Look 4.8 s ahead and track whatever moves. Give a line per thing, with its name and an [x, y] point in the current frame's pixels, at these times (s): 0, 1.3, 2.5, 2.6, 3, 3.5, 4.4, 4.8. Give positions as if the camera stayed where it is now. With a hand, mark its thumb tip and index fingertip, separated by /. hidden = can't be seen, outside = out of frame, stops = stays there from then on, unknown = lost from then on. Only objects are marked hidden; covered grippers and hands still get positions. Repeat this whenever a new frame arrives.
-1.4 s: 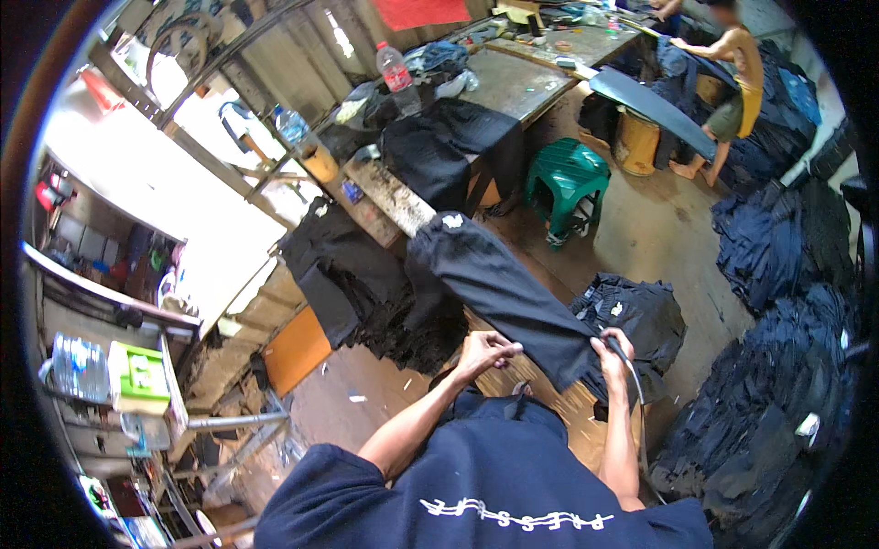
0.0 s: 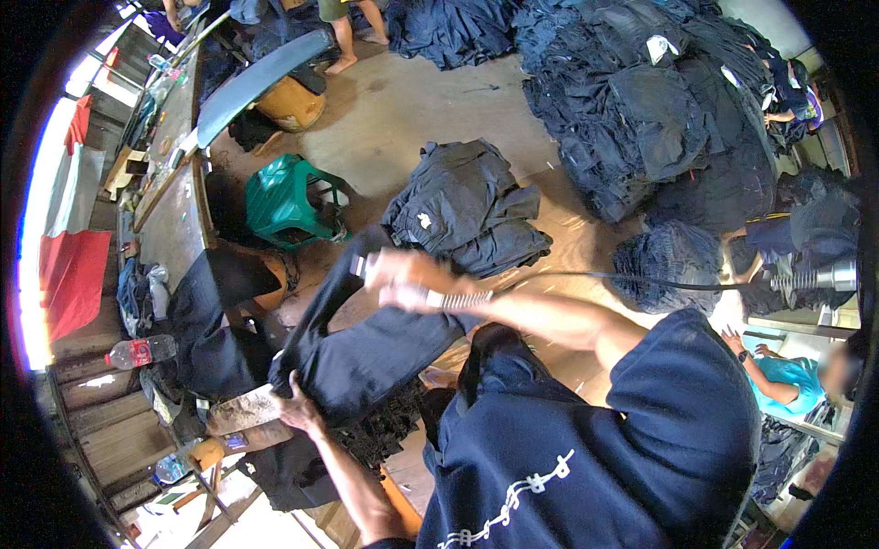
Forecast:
pen-shaped rotary grinder with flexible shaft: [412, 291] [380, 351] [319, 397] [319, 397] [316, 396] [314, 392] [310, 384] [308, 383]
black denim shorts: [364, 350] [326, 376] [302, 379] [303, 379] [300, 379] [298, 377] [294, 376] [290, 375]
left hand: [291, 370]/[273, 388] [318, 397]/[295, 398] [319, 402]/[291, 404] stops
right hand: [383, 297]/[375, 286] [353, 345]/[353, 331] [315, 400]/[305, 397] [314, 400]/[304, 397] [311, 399]/[302, 395] [310, 393]/[299, 391] [308, 386]/[297, 382] [304, 387]/[297, 379]

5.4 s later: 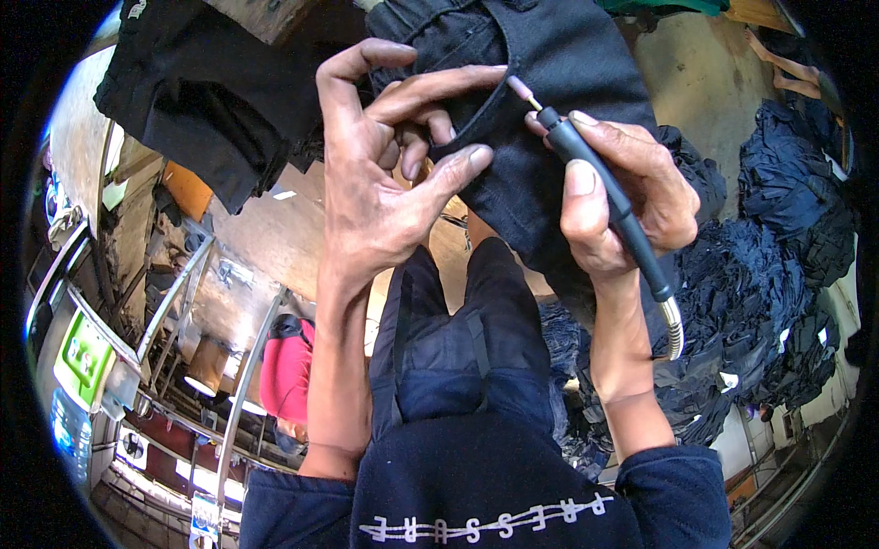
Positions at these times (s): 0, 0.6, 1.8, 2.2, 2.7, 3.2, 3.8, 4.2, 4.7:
pen-shaped rotary grinder with flexible shaft: [613, 195] [607, 217] [649, 330] [649, 307] [639, 281] [647, 343] [627, 355] stops
black denim shorts: [570, 82] [567, 93] [586, 175] [569, 177] [543, 147] [595, 225] [584, 226] [579, 232] [581, 235]
left hand: [490, 156]/[408, 56] [488, 149]/[406, 51] [565, 97]/[548, 20] [567, 201]/[415, 133] [492, 68]/[347, 28] [614, 295]/[583, 249] [569, 286]/[548, 280] [572, 288]/[552, 283] [576, 291]/[558, 279]
right hand: [583, 156]/[585, 115] [563, 175]/[560, 138] [646, 282]/[651, 256] [645, 275]/[658, 246] [633, 260]/[643, 226] [641, 316]/[652, 304] [614, 333]/[620, 321] [611, 333]/[616, 324] [619, 326]/[626, 317]

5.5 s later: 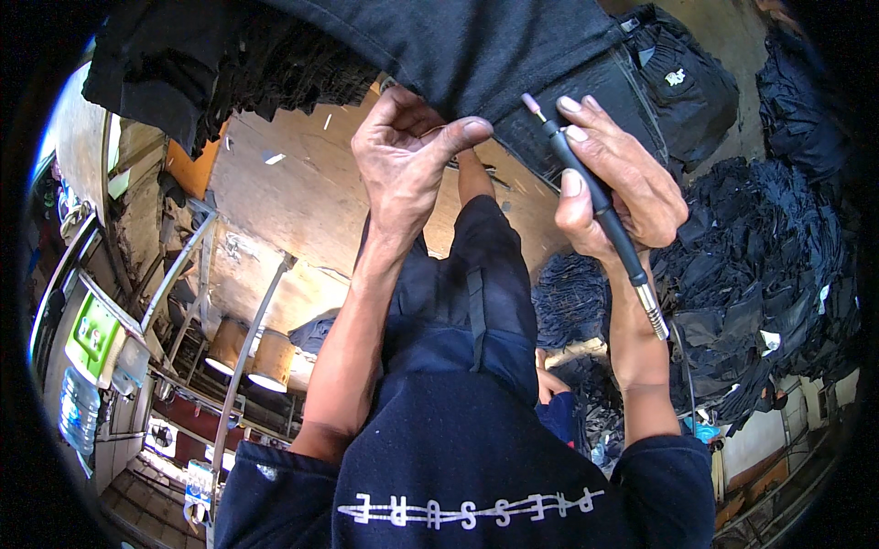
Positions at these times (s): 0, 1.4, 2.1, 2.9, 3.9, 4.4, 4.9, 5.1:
pen-shaped rotary grinder with flexible shaft: [599, 206] [606, 198] [605, 197] [617, 185] [642, 171] [631, 178] [615, 191] [607, 195]
left hand: [481, 120]/[443, 104] [454, 111]/[443, 100] [455, 113]/[446, 87] [450, 117]/[445, 93] [451, 119]/[446, 95] [453, 118]/[448, 92] stops
right hand: [576, 164]/[574, 124] [585, 164]/[579, 121] [579, 162]/[576, 128] [600, 151]/[602, 108] [621, 126]/[634, 94] [612, 141]/[619, 103] [594, 158]/[593, 112] [585, 161]/[584, 126]

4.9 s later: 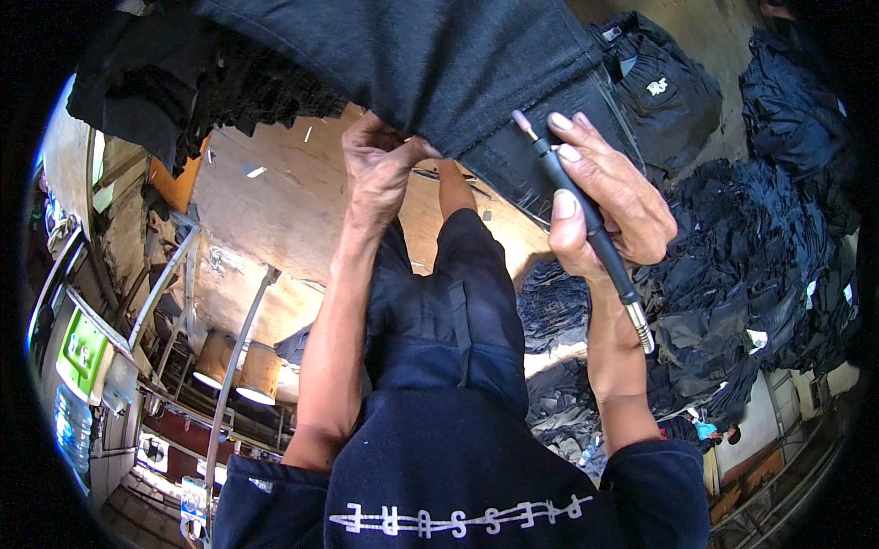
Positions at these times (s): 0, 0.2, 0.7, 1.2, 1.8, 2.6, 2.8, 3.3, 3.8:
pen-shaped rotary grinder with flexible shaft: [589, 220] [580, 224] [609, 205] [620, 118] [627, 186] [643, 374] [601, 345] [581, 336] [507, 362]
black denim shorts: [426, 55] [425, 54] [415, 51] outside outside [601, 272] [528, 229] [181, 257] [91, 119]
left hand: [429, 137]/[421, 108] [429, 137]/[421, 109] [425, 143]/[420, 123] [427, 94]/[384, 120] unknown
right hand: [567, 186]/[567, 138] [558, 188]/[556, 153] [599, 164]/[612, 115] [584, 44]/[621, 39] [639, 149]/[656, 144] [661, 360]/[669, 361] [615, 322]/[620, 319] [579, 298]/[593, 294] [491, 316]/[509, 313]

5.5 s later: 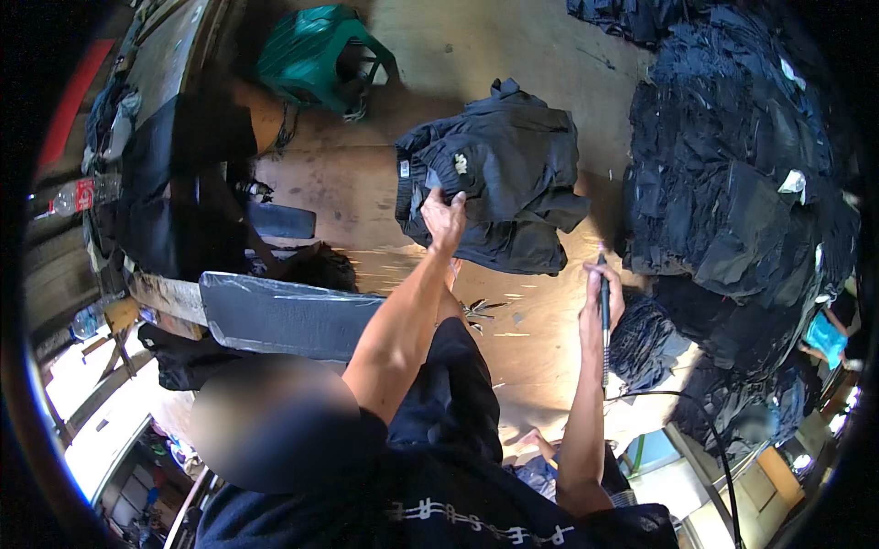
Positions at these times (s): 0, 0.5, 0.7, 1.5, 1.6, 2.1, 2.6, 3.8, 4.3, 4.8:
pen-shaped rotary grinder with flexible shaft: [604, 302] [576, 346] [538, 352] [529, 249] [530, 259] [502, 318] [273, 291] [265, 343] stops
black denim shorts: [492, 172] [492, 265] [493, 294] [457, 310] [460, 306] [448, 305] [312, 346] [275, 286] stops
left hand: [458, 194]/[445, 193] [504, 349]/[524, 320] [499, 374]/[493, 344] [460, 346]/[460, 333] [463, 343]/[466, 329] [462, 358]/[466, 343] [251, 338]/[254, 330] [257, 323]/[224, 292] stops
right hand: [593, 271]/[591, 269] [524, 317]/[570, 296] [516, 318]/[540, 307] [492, 233]/[501, 217] [494, 249]/[501, 233] [468, 302]/[480, 277] [240, 288]/[250, 262] [260, 335]/[246, 323] stops

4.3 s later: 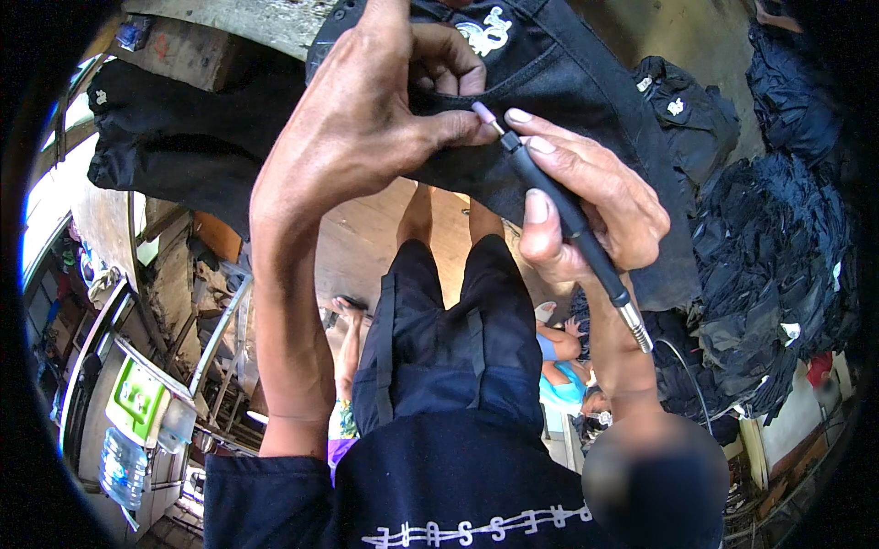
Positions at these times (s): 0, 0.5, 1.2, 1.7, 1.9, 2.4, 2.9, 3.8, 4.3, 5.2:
pen-shaped rotary grinder with flexible shaft: [563, 210] [569, 210] [578, 206] [582, 204] [584, 201] [588, 194] [606, 192] [616, 195] [691, 267] [622, 202]
black denim shorts: [577, 110] [580, 106] [587, 103] [594, 103] [595, 102] [591, 102] [592, 99] [599, 100] [607, 162] [489, 110]
left hand: [481, 128]/[455, 11] [487, 124]/[448, 5] [488, 122]/outside [495, 127]/outside [481, 137]/outside [475, 134]/outside [481, 138]/[435, 7] [482, 136]/[489, 32] [497, 154]/[400, 43] [490, 2]/outside
right hand: [535, 184]/[545, 141] [543, 175]/[549, 138] [547, 175]/[559, 134] [553, 171]/[562, 132] [557, 166]/[566, 127] [562, 160]/[574, 120] [574, 151]/[591, 114] [583, 146]/[599, 109] [671, 216]/[693, 203] [568, 142]/[586, 103]

